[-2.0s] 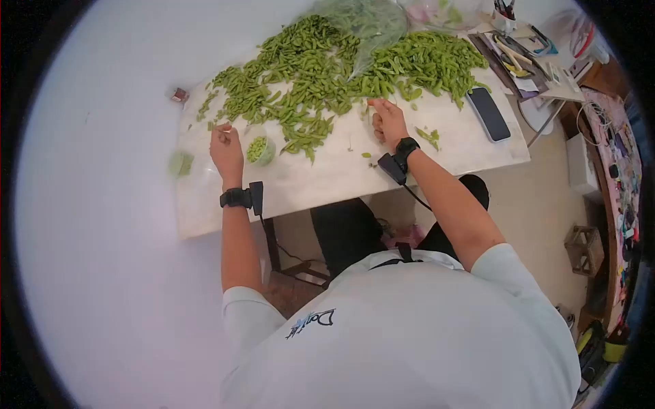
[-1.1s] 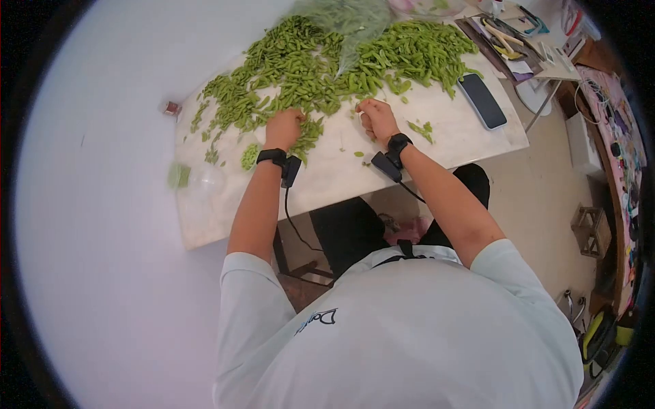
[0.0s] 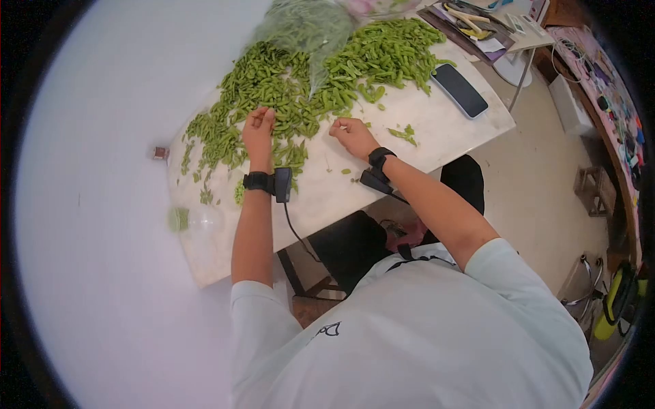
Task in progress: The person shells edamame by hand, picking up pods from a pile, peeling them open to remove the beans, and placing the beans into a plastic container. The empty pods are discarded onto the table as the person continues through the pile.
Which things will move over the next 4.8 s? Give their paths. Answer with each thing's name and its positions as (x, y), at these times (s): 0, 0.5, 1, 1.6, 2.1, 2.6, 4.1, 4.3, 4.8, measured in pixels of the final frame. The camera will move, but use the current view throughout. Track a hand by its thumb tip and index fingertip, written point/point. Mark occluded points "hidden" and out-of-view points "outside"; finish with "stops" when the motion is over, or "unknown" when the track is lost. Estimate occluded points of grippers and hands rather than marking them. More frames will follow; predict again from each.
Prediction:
green edamame pod: (263, 111) (325, 129) (321, 133) (316, 129) (318, 131) stops
left hand: (273, 113)/(272, 112) (319, 123)/(323, 122) (314, 126)/(322, 123) (320, 129)/(323, 125) (319, 129)/(321, 132) (313, 129)/(321, 127) (315, 128)/(317, 135) (314, 128)/(318, 134) (318, 128)/(323, 130)

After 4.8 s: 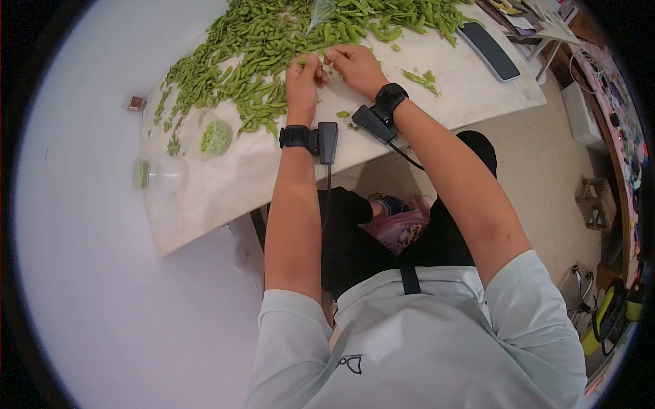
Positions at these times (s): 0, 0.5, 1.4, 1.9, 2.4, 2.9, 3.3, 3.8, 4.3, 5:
right hand: (329, 52)/(328, 63) (353, 36)/(347, 49) (322, 60)/(322, 66) (323, 61)/(330, 70) (318, 66)/(318, 62) (317, 68)/(318, 64) (319, 69)/(324, 61) (319, 67)/(321, 70) (321, 63)/(327, 75) (318, 66)/(322, 78)

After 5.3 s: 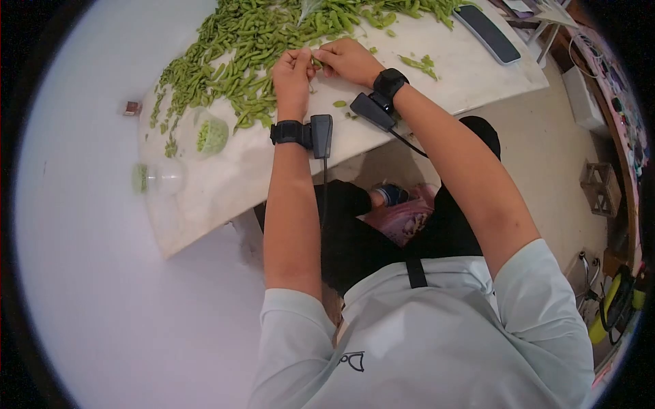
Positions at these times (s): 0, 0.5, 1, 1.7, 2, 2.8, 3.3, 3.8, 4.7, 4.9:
green edamame pod: (315, 61) (318, 59) (317, 51) (308, 47) (311, 51) (311, 58) (316, 52) (312, 48) hidden hidden
left hand: (307, 50)/(309, 57) (309, 48)/(312, 55) (311, 49)/(315, 46) (305, 49)/(310, 45) (302, 51)/(308, 58) (298, 47)/(302, 58) (305, 46)/(305, 49) (313, 50)/(303, 56) (289, 53)/(286, 51) (239, 75)/(231, 64)
right hand: (315, 53)/(322, 67) (318, 49)/(324, 58) (319, 43)/(325, 55) (313, 50)/(317, 60) (313, 53)/(317, 59) (311, 63)/(310, 58) (312, 55)/(319, 57) (318, 49)/(315, 58) (338, 27)/(332, 19) (331, 40)/(323, 38)

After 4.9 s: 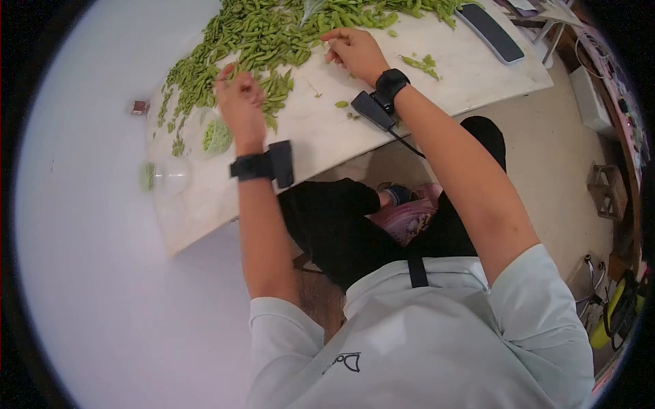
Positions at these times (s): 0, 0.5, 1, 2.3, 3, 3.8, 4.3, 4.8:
green edamame pod: hidden hidden hidden (312, 54) (317, 56) (319, 60) (319, 58) (326, 56)
left hand: (242, 77)/(234, 66) (193, 117)/(195, 106) (251, 85)/(251, 77) (309, 57)/(308, 55) (315, 60)/(315, 61) (318, 62)/(315, 66) (321, 63)/(317, 60) (324, 65)/(318, 64)
right hand: (332, 42)/(324, 40) (330, 40)/(324, 41) (331, 39)/(328, 43) (314, 54)/(323, 64) (322, 54)/(335, 63) (316, 53)/(333, 58) (321, 51)/(328, 65) (330, 45)/(339, 58)

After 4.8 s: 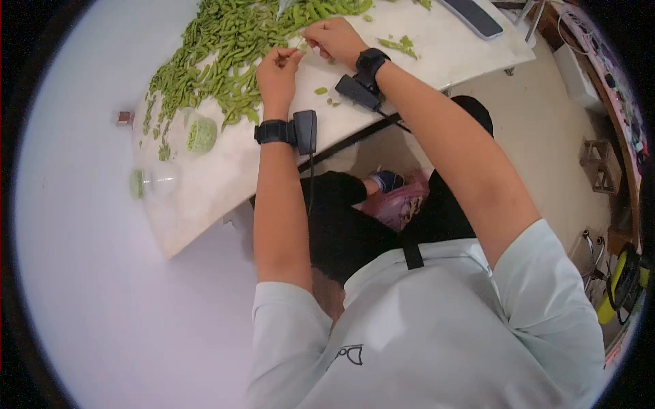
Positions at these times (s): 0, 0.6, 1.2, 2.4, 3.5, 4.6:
green edamame pod: (302, 45) (294, 44) (288, 49) (287, 46) (289, 50) (287, 53)
left hand: (301, 54)/(295, 54) (287, 50)/(286, 44) (288, 53)/(286, 43) (288, 52)/(287, 43) (289, 56)/(288, 46) (286, 58)/(288, 48)
right hand: (304, 33)/(315, 46) (299, 34)/(299, 36) (295, 50)/(293, 45) (295, 47)/(294, 50) (296, 52)/(296, 54) (294, 57)/(295, 56)

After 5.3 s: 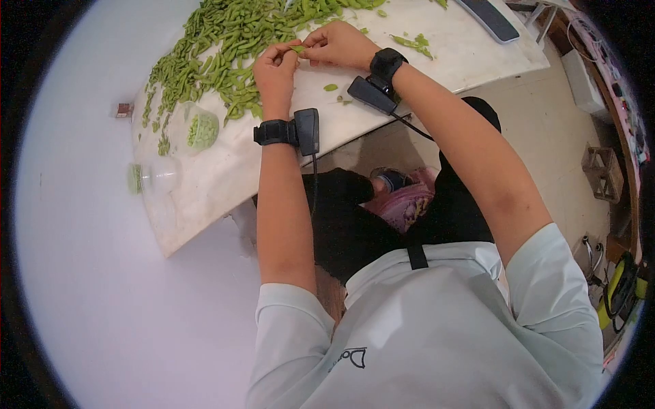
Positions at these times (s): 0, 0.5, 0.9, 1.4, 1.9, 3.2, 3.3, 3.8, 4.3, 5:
left hand: (292, 53)/(298, 45) (295, 53)/(296, 47) (301, 51)/(292, 39) (305, 44)/(300, 43) (301, 43)/(300, 44) (306, 46)/(304, 46) (306, 47)/(304, 47) (303, 47)/(302, 51) (277, 45)/(277, 41) (166, 127)/(155, 118)
right hand: (303, 54)/(306, 54) (301, 45)/(306, 57) (303, 39)/(313, 53) (306, 38)/(316, 50) (304, 40)/(313, 52) (304, 42)/(313, 53) (303, 44)/(312, 53) (302, 42)/(312, 51) (318, 26)/(309, 33) (325, 11)/(334, 32)

